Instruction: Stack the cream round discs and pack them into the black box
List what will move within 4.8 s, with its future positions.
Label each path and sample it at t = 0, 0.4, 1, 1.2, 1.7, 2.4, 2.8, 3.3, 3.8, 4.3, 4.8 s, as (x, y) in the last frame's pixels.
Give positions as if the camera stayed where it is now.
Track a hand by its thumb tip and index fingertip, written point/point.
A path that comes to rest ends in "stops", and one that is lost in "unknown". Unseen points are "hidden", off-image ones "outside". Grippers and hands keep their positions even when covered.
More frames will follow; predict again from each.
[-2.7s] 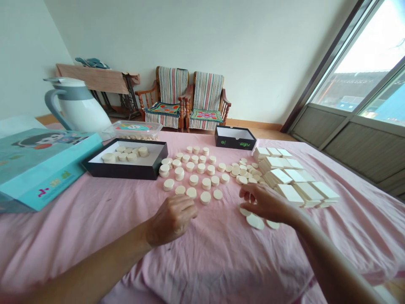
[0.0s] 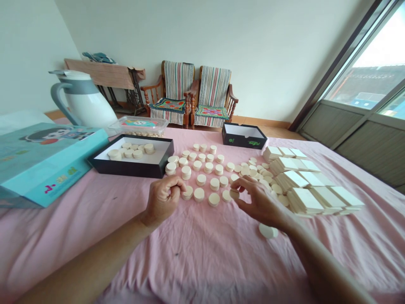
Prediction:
cream round disc: hidden hidden (267, 229) (266, 229) (235, 193) (240, 194) (239, 191) (227, 194) (227, 193) (227, 193) hidden
cream round disc: hidden hidden hidden hidden hidden hidden hidden hidden (250, 180) (252, 181) (229, 192)
right hand: (240, 198)/(235, 193) (235, 199)/(227, 193) (272, 233)/(255, 222) (280, 240)/(258, 232) (239, 197)/(230, 191) (247, 194)/(243, 190) (239, 193)/(239, 190) (230, 197)/(228, 193) (255, 182)/(251, 181) (253, 183)/(250, 179) (236, 198)/(226, 185)

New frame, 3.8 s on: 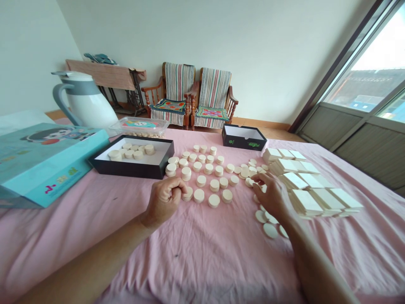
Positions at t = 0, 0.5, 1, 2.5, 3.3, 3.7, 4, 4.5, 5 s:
cream round disc: (250, 182) (251, 183) (229, 193) stops
cream round disc: hidden hidden hidden (250, 183) (244, 191) (240, 195) stops
cream round disc: hidden hidden hidden hidden hidden hidden hidden (250, 184) (249, 193)
right hand: (254, 184)/(251, 182) (253, 184)/(250, 180) (236, 200)/(226, 186) (252, 185)/(248, 181) (246, 193)/(243, 189) (243, 197)/(242, 193) (243, 200)/(239, 195) (251, 184)/(249, 184) (251, 184)/(250, 187)

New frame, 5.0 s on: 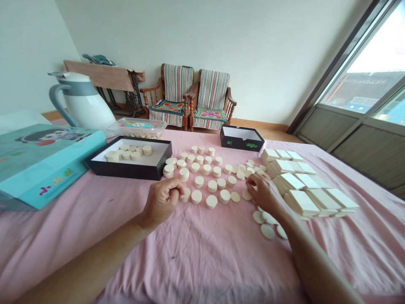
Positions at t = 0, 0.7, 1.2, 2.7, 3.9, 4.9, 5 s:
cream round disc: (247, 194) (246, 195) (236, 196) (236, 196) hidden hidden hidden
cream round disc: hidden hidden hidden (248, 175) (236, 195) stops
right hand: (249, 185)/(248, 188) (247, 198)/(241, 193) (239, 201)/(234, 193) (249, 178)/(245, 172) (244, 202)/(233, 189) (238, 200)/(228, 188) (238, 200)/(228, 188)

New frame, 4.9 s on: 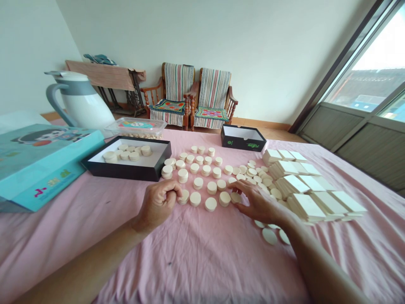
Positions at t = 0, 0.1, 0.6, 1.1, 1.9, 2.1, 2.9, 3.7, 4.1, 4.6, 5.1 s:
cream round disc: hidden hidden (251, 182) (252, 182) hidden hidden (240, 194) (237, 195) stops
right hand: (239, 202)/(228, 190) (238, 202)/(228, 190) (258, 179)/(255, 176) (251, 184)/(251, 182) (244, 182)/(238, 175) (243, 183)/(231, 175) (242, 199)/(242, 194) (246, 201)/(236, 193) (245, 200)/(236, 192) (252, 198)/(242, 194) (245, 193)/(241, 189)

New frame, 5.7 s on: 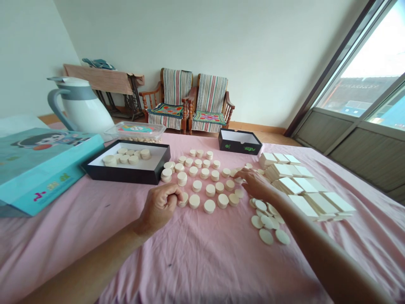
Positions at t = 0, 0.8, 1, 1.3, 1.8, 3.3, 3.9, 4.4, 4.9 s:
cream round disc: hidden (242, 184) (243, 186) (240, 191) (240, 192) (214, 207) (200, 191) (225, 160) (218, 156)
left hand: (172, 196)/(180, 204) (171, 195)/(179, 203) (170, 196)/(179, 202) (170, 196)/(179, 202) (171, 195)/(179, 203) (168, 193)/(177, 197) (163, 192)/(173, 196) (171, 198)/(178, 210) (174, 195)/(178, 207)
right hand: (244, 183)/(234, 178) (247, 187)/(238, 182) (244, 188)/(241, 185) (240, 193)/(243, 190) (241, 195)/(239, 190) (220, 214)/(212, 203) (204, 197)/(201, 189) (227, 164)/(224, 158) (219, 160)/(216, 155)

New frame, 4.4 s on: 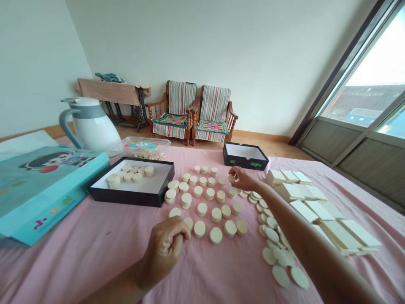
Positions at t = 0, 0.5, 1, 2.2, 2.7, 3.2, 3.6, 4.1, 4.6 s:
cream round disc: (232, 178) (225, 173) (225, 173) hidden hidden hidden hidden hidden hidden
cream round disc: hidden hidden (239, 186) (226, 173) (225, 171) (225, 173) (225, 173) hidden hidden
cream round disc: hidden hidden hidden hidden hidden hidden (241, 185) (225, 171) (225, 172)
left hand: (178, 229)/(185, 245) (181, 225)/(185, 240) (177, 219)/(182, 232) stops
right hand: (234, 182)/(231, 176) (225, 177)/(222, 171) (244, 189)/(234, 185) (229, 177)/(221, 170) (224, 173)/(224, 171) (232, 175)/(231, 172) (241, 188)/(240, 185) (225, 174)/(223, 171) (245, 185)/(240, 181)

